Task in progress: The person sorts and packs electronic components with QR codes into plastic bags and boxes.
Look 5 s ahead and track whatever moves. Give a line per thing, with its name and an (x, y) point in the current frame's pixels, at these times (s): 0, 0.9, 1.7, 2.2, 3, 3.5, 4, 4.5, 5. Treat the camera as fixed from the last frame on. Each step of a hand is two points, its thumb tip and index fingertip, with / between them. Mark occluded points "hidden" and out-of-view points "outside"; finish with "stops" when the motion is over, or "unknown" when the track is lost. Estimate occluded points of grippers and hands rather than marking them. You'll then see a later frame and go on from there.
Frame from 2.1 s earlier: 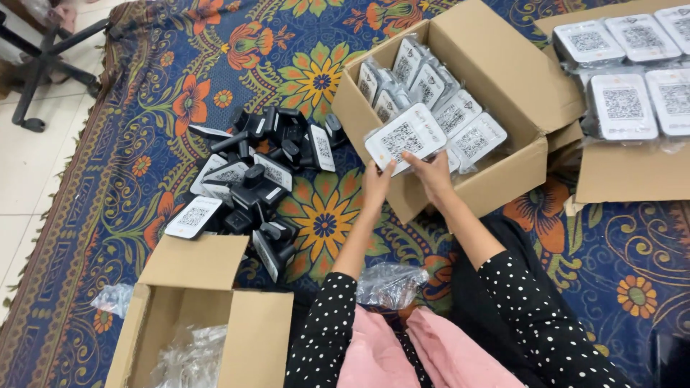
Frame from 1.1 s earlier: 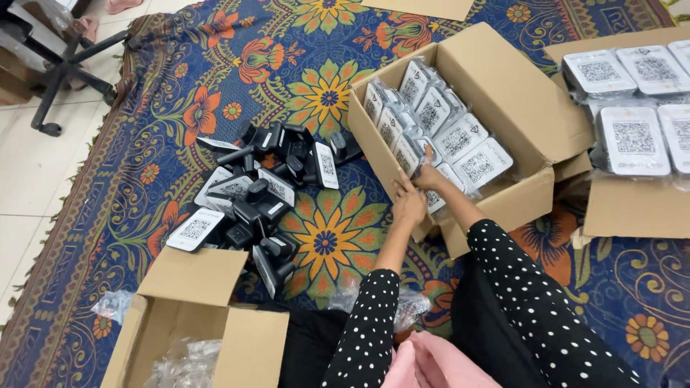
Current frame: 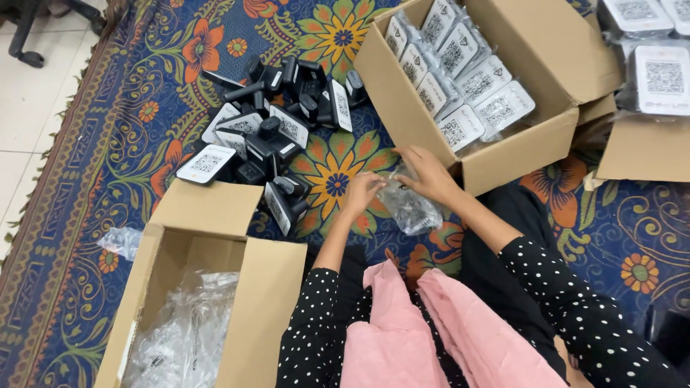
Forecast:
black QR code device: (340, 105) (340, 105) (340, 105) (340, 105) (340, 105) (341, 124) (355, 153) (390, 160) (383, 195)
clear plastic bag: (410, 205) (392, 181) (414, 187) (351, 176) (342, 169) (310, 176) (311, 170) (348, 180) (361, 200)
left hand: (384, 185)/(382, 182) (390, 176)/(402, 168) (368, 156)/(348, 136) (292, 159)/(290, 157) (317, 180)/(322, 168) (287, 187)/(286, 169) (299, 172)/(290, 164) (329, 186)/(335, 160) (380, 211)/(389, 179)
right hand: (396, 179)/(397, 150) (403, 169)/(391, 155) (405, 139)/(364, 147) (434, 133)/(378, 148) (397, 131)/(387, 148) (339, 107)/(327, 102) (363, 140)/(366, 137) (414, 140)/(398, 146) (401, 179)/(399, 183)

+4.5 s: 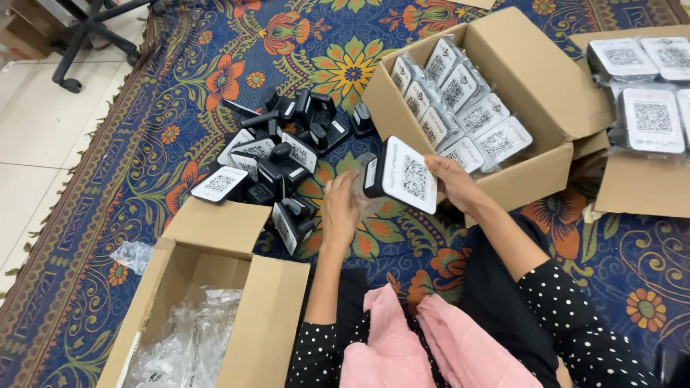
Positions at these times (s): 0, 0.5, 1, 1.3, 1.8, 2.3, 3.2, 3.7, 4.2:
black QR code device: (405, 176) (400, 212) (397, 211) (395, 219) (394, 231) (398, 225) (468, 107) (502, 92) (481, 99)
clear plastic bag: (364, 192) (376, 215) (396, 216) (395, 219) (395, 227) (399, 226) (465, 109) (499, 94) (479, 101)
left hand: (347, 197)/(354, 172) (394, 223)/(404, 193) (376, 214)/(370, 194) (393, 221)/(383, 203) (373, 225)/(379, 205) (391, 215)/(386, 210) (438, 136)/(449, 136) (475, 154)/(471, 131) (473, 157)/(479, 143)
right hand: (429, 157)/(413, 163) (414, 195)/(412, 201) (412, 206)/(418, 186) (396, 230)/(394, 193) (393, 206)/(392, 200) (411, 210)/(408, 210) (469, 130)/(480, 118) (498, 107)/(515, 88) (474, 117)/(502, 94)

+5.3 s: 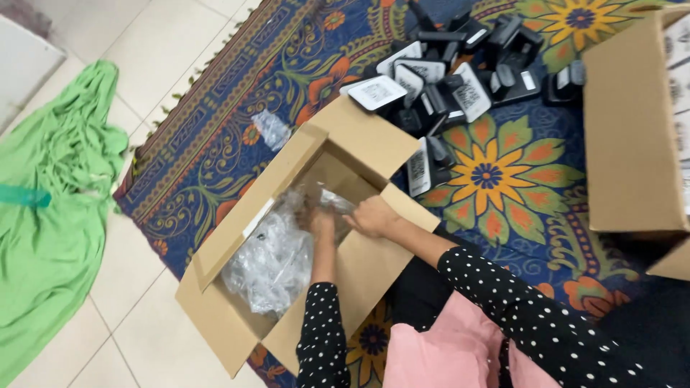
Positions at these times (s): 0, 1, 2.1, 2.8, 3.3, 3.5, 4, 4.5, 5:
clear plastic bag: (327, 202) (358, 142) (622, 163) (626, 196) (650, 231) (622, 240) (615, 230) (575, 191) (544, 200)
left hand: (317, 200)/(313, 191) (370, 168)/(364, 160) (572, 203)/(557, 174) (625, 257)/(630, 251) (598, 166)/(589, 156) (585, 152)/(570, 157) (581, 152)/(564, 159) (527, 130)/(512, 143) (606, 220)/(585, 184)
right hand: (344, 225)/(365, 225) (394, 219)/(391, 197) outside/(647, 179) (591, 211)/(589, 189) (597, 226)/(664, 151) (588, 251)/(648, 170) (571, 252)/(620, 177) (591, 250)/(617, 206) (576, 247)/(608, 179)

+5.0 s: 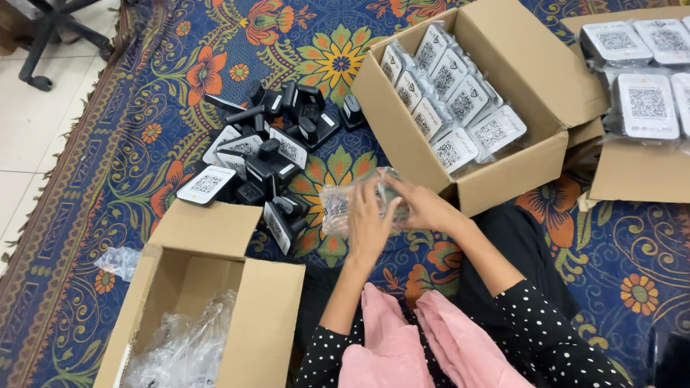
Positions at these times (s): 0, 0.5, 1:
clear plastic bag: (356, 205) (339, 206) (332, 205)
left hand: (397, 198)/(372, 180) (337, 205)/(334, 186) (319, 214)/(311, 197)
right hand: (396, 226)/(384, 168) (376, 158)/(377, 164) (357, 128)/(364, 109)

